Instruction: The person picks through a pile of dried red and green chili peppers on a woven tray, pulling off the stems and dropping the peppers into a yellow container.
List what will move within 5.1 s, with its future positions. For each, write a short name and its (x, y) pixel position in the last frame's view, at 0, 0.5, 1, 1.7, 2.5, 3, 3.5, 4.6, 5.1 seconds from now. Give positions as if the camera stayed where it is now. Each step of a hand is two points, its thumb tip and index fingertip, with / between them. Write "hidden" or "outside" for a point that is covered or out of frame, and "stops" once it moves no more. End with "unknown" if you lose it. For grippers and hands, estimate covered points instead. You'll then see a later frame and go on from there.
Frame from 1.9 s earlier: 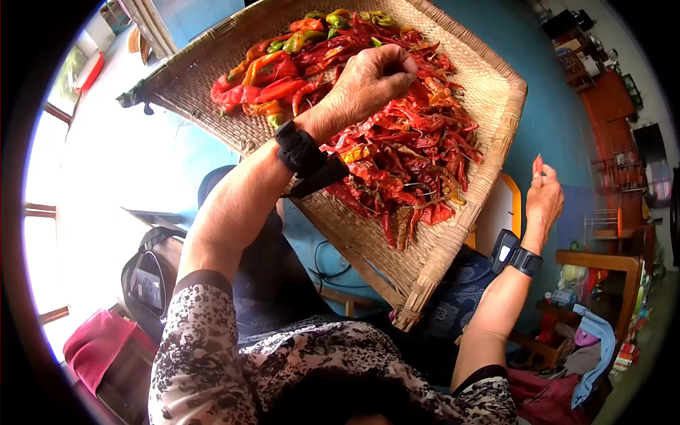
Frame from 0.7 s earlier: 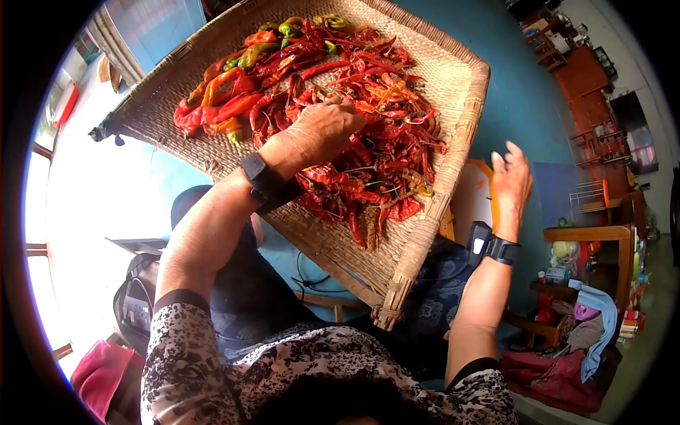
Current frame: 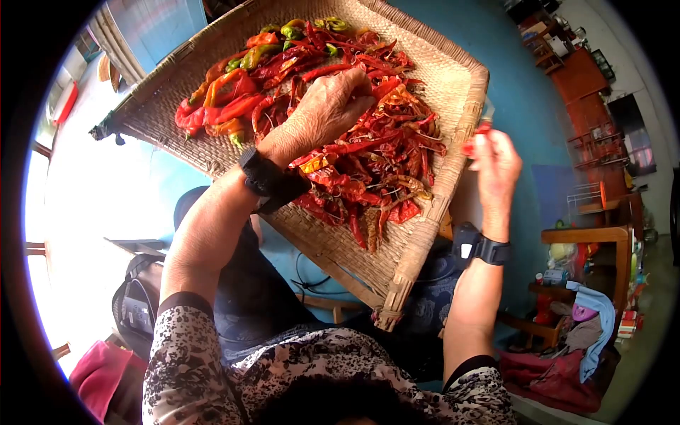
dried red chili pepper: (385, 88) (419, 123) (454, 168) hidden hidden hidden hidden hidden hidden
long orange-red chili pepper: hidden hidden hidden hidden (442, 134) (508, 159) hidden hidden hidden
left hand: (371, 98)/(364, 90) (405, 129)/(397, 126) (388, 125)/(390, 104) (361, 136)/(367, 123) (359, 126)/(363, 105) (385, 119)/(385, 111) (372, 127)/(375, 120) (387, 111)/(394, 103) (384, 108)/(382, 112)
right hand: (479, 133)/(475, 132) (418, 138)/(417, 129) (451, 138)/(442, 132) (450, 142)/(452, 123) (456, 123)/(449, 125) (510, 151)/(512, 158) (423, 130)/(429, 106) (455, 139)/(461, 128) (441, 114)/(442, 116)

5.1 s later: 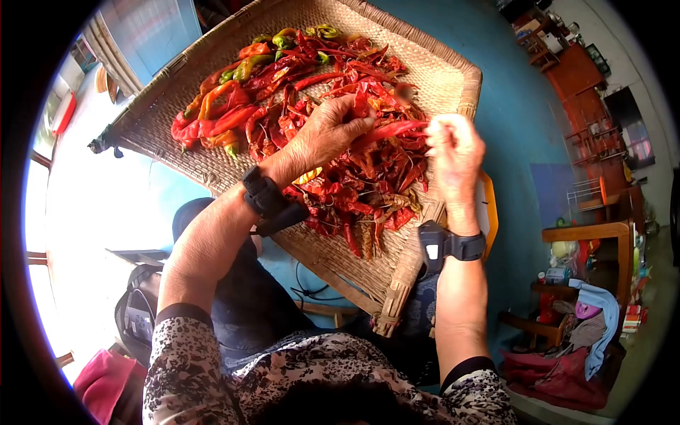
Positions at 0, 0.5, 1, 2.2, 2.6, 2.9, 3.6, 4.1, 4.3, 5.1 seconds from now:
dried red chili pepper: hidden (378, 114) (411, 129) hidden hidden hidden hidden hidden hidden hidden
dried red chili pepper: hidden hidden hidden hidden hidden hidden (378, 107) (388, 126) (429, 107) hidden
left hand: (373, 115)/(372, 119) (387, 129)/(384, 130) (381, 140)/(379, 128) (360, 133)/(369, 105) (366, 151)/(365, 142) (352, 114)/(349, 112) (378, 121)/(377, 120) (381, 137)/(383, 135) (383, 144)/(385, 142) (393, 142)/(388, 143)
right hand: (431, 118)/(433, 121) (501, 148)/(509, 143) (434, 114)/(435, 105) (500, 143)/(503, 136) (425, 141)/(431, 133) (396, 156)/(399, 147) (508, 156)/(513, 153) (404, 124)/(393, 131) (425, 111)/(413, 118) (417, 145)/(420, 129)

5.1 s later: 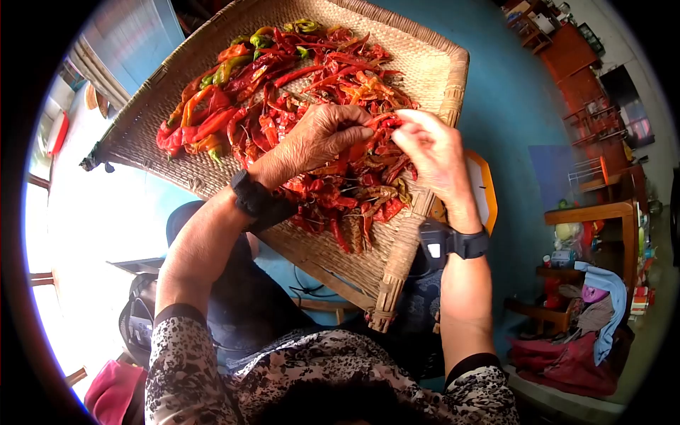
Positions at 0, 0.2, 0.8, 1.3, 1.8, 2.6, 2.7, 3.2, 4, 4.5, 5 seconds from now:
wrinkled red chili pepper: (385, 121) (368, 116) hidden hidden hidden hidden hidden hidden hidden hidden hidden
dried red chili pepper: hidden hidden (372, 139) (429, 100) hidden hidden hidden hidden hidden hidden hidden
thin red chili pepper: hidden hidden hidden hidden hidden hidden hidden hidden (410, 127) (490, 146) hidden
left hand: (370, 130)/(367, 132) (369, 133)/(366, 130) (361, 125)/(372, 114) (377, 137)/(378, 104) (368, 210)/(388, 192) (361, 139)/(357, 130) (365, 144)/(363, 134) (359, 115)/(365, 98) (354, 115)/(356, 114) (358, 147)/(362, 133) (352, 148)/(352, 143)
right hand: (397, 131)/(400, 114) (372, 118)/(372, 113) (492, 141)/(501, 132) (432, 120)/(442, 129) (434, 145)/(437, 131) (366, 130)/(371, 104) (381, 119)/(382, 109) (484, 148)/(493, 138) (410, 123)/(417, 126) (499, 137)/(504, 129) (374, 158)/(376, 146)

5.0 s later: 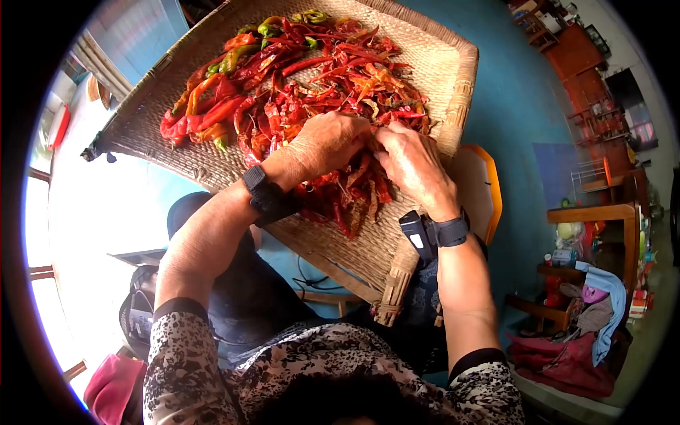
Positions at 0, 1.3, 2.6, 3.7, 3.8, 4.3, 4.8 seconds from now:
thin tan chili pepper: hidden hidden hidden (411, 129) (404, 132) (479, 130) hidden
left hand: (363, 139)/(362, 135) (375, 147)/(377, 138) (392, 169)/(385, 161) (388, 128)/(378, 139) (393, 132)/(382, 145) (357, 149)/(349, 137) (383, 130)/(377, 124)
right hand: (384, 150)/(387, 138) (483, 141)/(486, 141) (458, 139)/(462, 123) (436, 141)/(440, 124) (407, 135)/(401, 123) (487, 119)/(490, 121) (382, 125)/(384, 115)

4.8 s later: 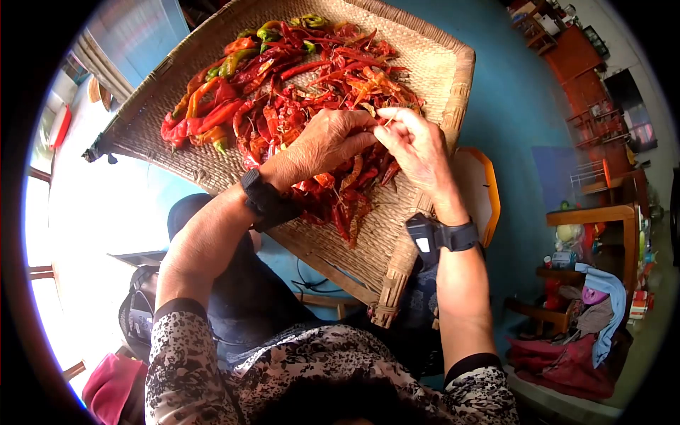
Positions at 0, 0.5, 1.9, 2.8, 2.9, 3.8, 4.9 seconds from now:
small orange chili pepper: (379, 122) (476, 134) hidden hidden hidden hidden hidden
left hand: (379, 133)/(373, 127) (358, 175)/(363, 148) (377, 179)/(399, 149) (362, 139)/(361, 129) (368, 138)/(367, 123) (354, 111)/(357, 105) (360, 105)/(360, 109)
right hand: (377, 128)/(380, 118) (488, 118)/(489, 120) (482, 149)/(489, 144) (371, 125)/(371, 123) (372, 131)/(375, 126) (513, 148)/(516, 139) (473, 142)/(488, 123)

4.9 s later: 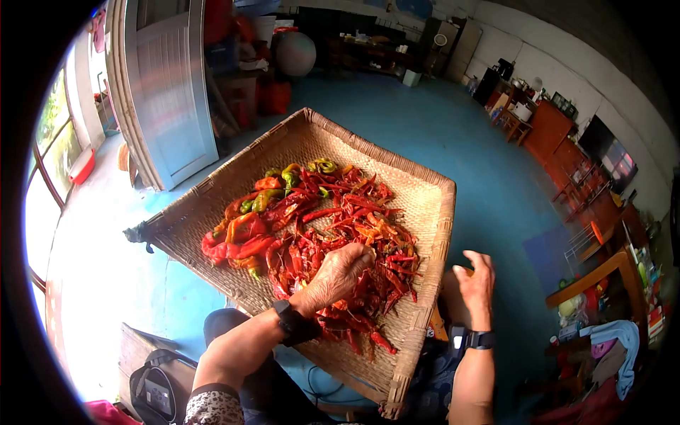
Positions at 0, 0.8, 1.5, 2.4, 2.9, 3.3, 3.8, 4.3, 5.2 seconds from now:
curved orange chili pepper: hidden hidden hidden hidden (379, 275) (475, 247) hidden hidden hidden
left hand: (368, 255)/(368, 257) (324, 327)/(350, 294) (365, 278)/(367, 259) (373, 276)/(369, 263) (373, 281)/(372, 272) (359, 278)/(358, 271) (365, 279)/(367, 267) (350, 269)/(348, 263) (368, 262)/(367, 254)
right hand: (456, 266)/(466, 249) (478, 265)/(483, 259) (377, 275)/(380, 256) (380, 274)/(388, 270) (397, 262)/(398, 264) (491, 247)/(493, 250) (377, 286)/(382, 284) (438, 261)/(440, 267) (494, 280)/(500, 275)

